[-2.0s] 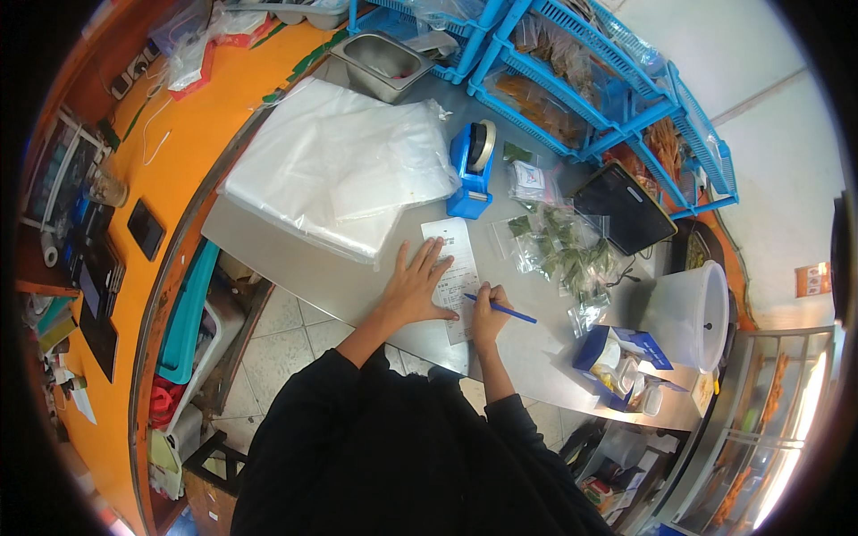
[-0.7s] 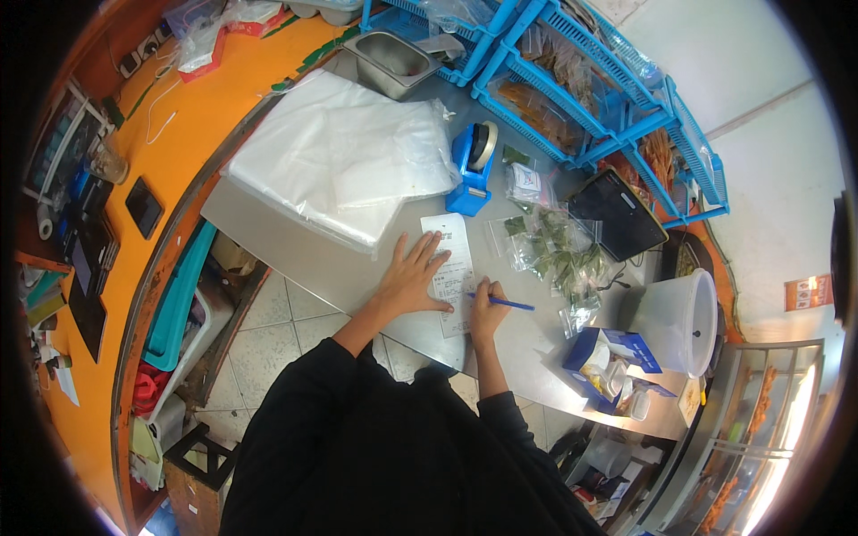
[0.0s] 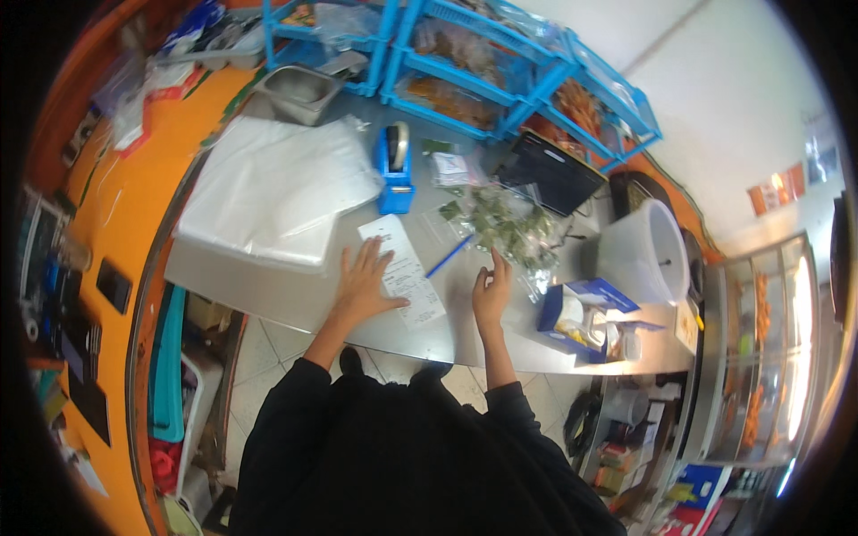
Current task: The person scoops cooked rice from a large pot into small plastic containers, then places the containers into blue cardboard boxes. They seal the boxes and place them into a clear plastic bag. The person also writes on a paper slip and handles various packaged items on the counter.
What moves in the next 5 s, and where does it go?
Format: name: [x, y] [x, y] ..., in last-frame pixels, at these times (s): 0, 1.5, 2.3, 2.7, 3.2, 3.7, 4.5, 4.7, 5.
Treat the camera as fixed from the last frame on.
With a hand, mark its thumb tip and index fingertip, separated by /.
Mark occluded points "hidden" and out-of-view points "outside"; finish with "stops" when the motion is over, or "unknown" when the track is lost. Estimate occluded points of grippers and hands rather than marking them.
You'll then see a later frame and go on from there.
white paper slip: [404, 272] [513, 313] stops
blue cardboard meal box: [581, 315] [499, 317] [498, 316] [505, 311] [510, 309] [491, 333] [494, 331] [511, 310] [485, 278]
small lidded plastic container: [594, 326] [523, 333] [518, 333] [521, 334] [521, 334] hidden hidden hidden hidden
left hand: [408, 304]/[390, 252] [469, 316]/[460, 288] [455, 308]/[457, 289] [488, 301]/[479, 286] [472, 294]/[482, 279] [447, 361]/[463, 339] [458, 338]/[448, 300] [474, 315]/[459, 282] [444, 284]/[443, 262]
right hand: [486, 269]/[495, 253] [507, 338]/[535, 322] [515, 339]/[537, 325] [540, 311]/[573, 305] [567, 326]/[593, 297] [517, 375]/[529, 362] [527, 349]/[518, 339] [545, 331]/[538, 318] [534, 297]/[518, 283]

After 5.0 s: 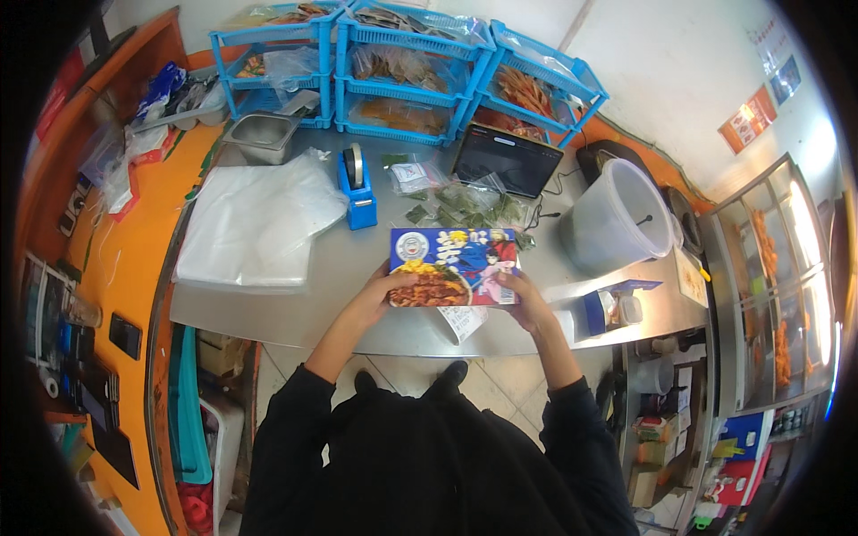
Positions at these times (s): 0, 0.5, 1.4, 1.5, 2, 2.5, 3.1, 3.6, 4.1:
white paper slip: [463, 319] [504, 355] [538, 236] stops
blue cardboard meal box: [453, 267] [281, 264] [324, 274] [316, 273] [289, 303] [289, 297] [324, 273] [438, 296] [449, 262]
left hand: [413, 278]/[412, 260] [256, 303]/[264, 290] [299, 313]/[305, 296] [293, 311]/[300, 294] [269, 340]/[276, 323] [268, 334]/[276, 317] [291, 307]/[303, 291] [390, 312]/[404, 300] [395, 280]/[357, 266]
right hand: [503, 273]/[488, 265] [454, 325]/[463, 303] [464, 248]/[470, 234] [424, 250]/[426, 239] [377, 193]/[373, 208] [353, 231]/[351, 246] [350, 308]/[357, 314] [460, 309]/[464, 295] [580, 332]/[597, 327]

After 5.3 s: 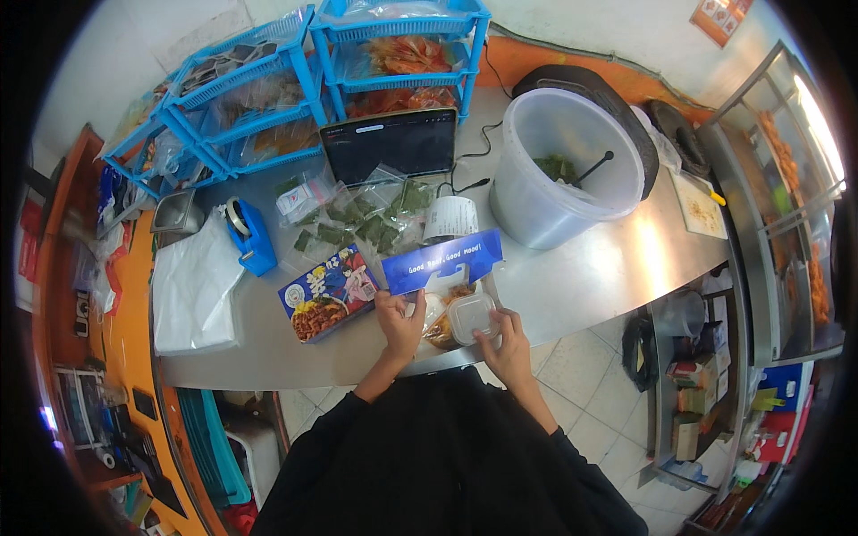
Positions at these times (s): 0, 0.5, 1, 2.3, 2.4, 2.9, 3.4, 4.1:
blue cardboard meal box: [448, 295] [449, 293] [447, 287] [461, 313] [461, 316] [356, 367] [214, 395] [210, 383]
small lidded plastic container: [472, 319] [471, 294] [477, 300] hidden hidden hidden hidden hidden
left hand: [422, 294]/[401, 305] [397, 304]/[386, 299] [399, 298]/[381, 257] [435, 342]/[410, 312] [433, 340]/[407, 309] [345, 382]/[342, 350] [226, 422]/[233, 407] [221, 407]/[229, 392]
right hand: [476, 334]/[495, 312] [459, 315]/[494, 284] [486, 256]/[511, 230] [510, 332]/[518, 310] [504, 333]/[512, 309] [410, 373]/[419, 331] [273, 223]/[277, 235] [281, 255]/[282, 267]

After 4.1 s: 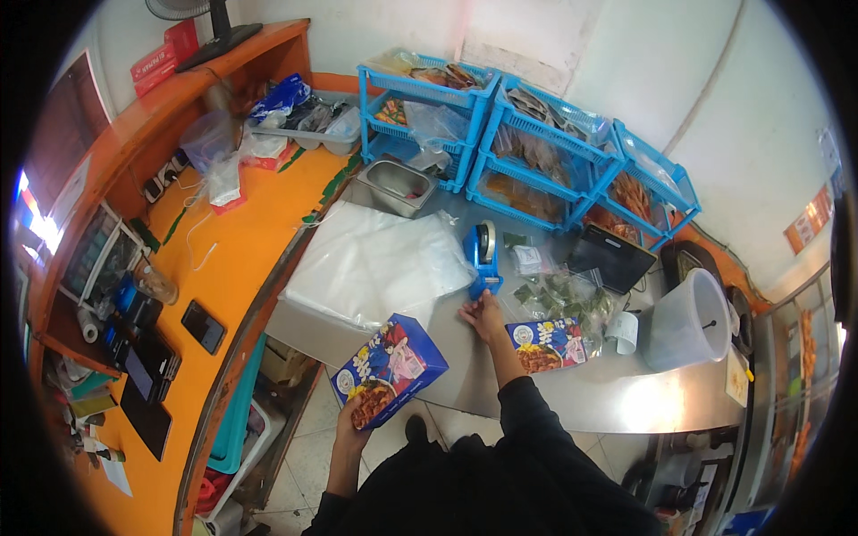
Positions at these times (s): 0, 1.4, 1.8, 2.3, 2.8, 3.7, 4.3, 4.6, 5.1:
blue cardboard meal box: [389, 371] [396, 403] [396, 409] [389, 410] [394, 402] [427, 372] [475, 417] [483, 431] [492, 437]
left hand: [357, 397]/[370, 384] [368, 427]/[378, 413] [371, 431]/[381, 418] [366, 432]/[375, 420] [369, 426]/[377, 413] [388, 399]/[400, 382] [434, 442]/[442, 421] [445, 458]/[445, 433] [446, 459]/[456, 441]
right hand: [485, 289]/[478, 299] [472, 294]/[467, 302] [478, 308]/[484, 311] [485, 282]/[479, 290] [487, 286]/[482, 294] [457, 403]/[455, 410] [490, 462]/[488, 456] [489, 462]/[492, 458] [495, 468]/[496, 458]

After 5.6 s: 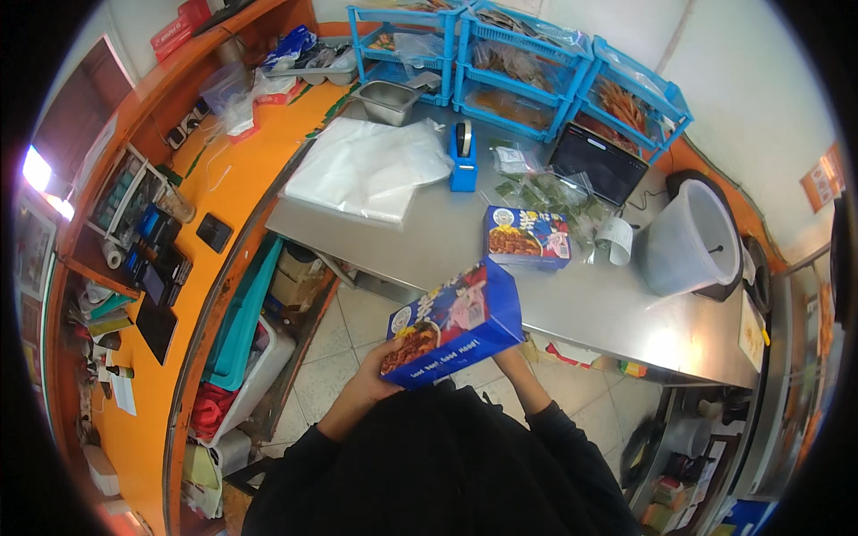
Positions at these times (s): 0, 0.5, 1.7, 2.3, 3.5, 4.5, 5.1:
blue cardboard meal box: [452, 326] [438, 249] [424, 234] stops
clear plastic bag: hidden [408, 160] [403, 150] [388, 108] [507, 283] [482, 245] [421, 213]
left hand: [401, 340]/[424, 332] [403, 278]/[399, 285] [401, 194]/[389, 157] [383, 172]/[376, 143] [470, 290]/[476, 286] [477, 308]/[504, 265] [402, 290]/[409, 269]
right hand: [471, 335]/[485, 310] [455, 258]/[487, 262] [423, 135]/[425, 135] [372, 79]/[377, 79] [597, 267]/[605, 266] [493, 248]/[495, 230] [426, 172]/[415, 163]

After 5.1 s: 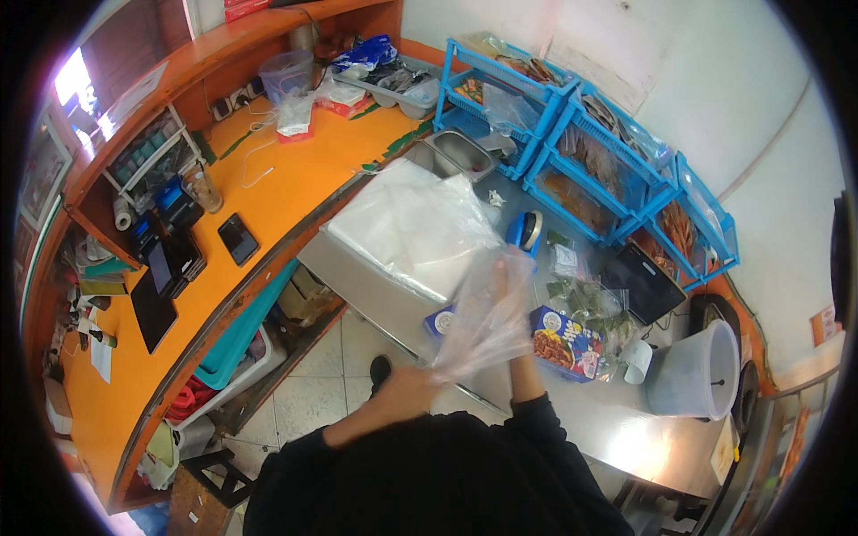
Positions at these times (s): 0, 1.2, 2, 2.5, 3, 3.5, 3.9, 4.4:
blue cardboard meal box: [463, 326] [474, 324] [603, 323] [443, 324] [470, 356] [473, 348] [473, 334] [495, 330]
clear plastic bag: [485, 315] [380, 305] [474, 322] [443, 326] [459, 339] [476, 335] [473, 316] [506, 316]
left hand: [447, 389]/[458, 368] [353, 311]/[352, 302] [428, 277]/[429, 301] [387, 299]/[408, 277] [405, 256]/[419, 261] [426, 272]/[438, 272] [405, 267]/[419, 267] [440, 323]/[447, 324]
right hand: [503, 275]/[488, 251] [494, 358]/[464, 318] [594, 349]/[633, 292] [435, 354]/[455, 312] [471, 371]/[456, 337] [502, 375]/[497, 329] [478, 367]/[480, 306] [484, 360]/[513, 287]

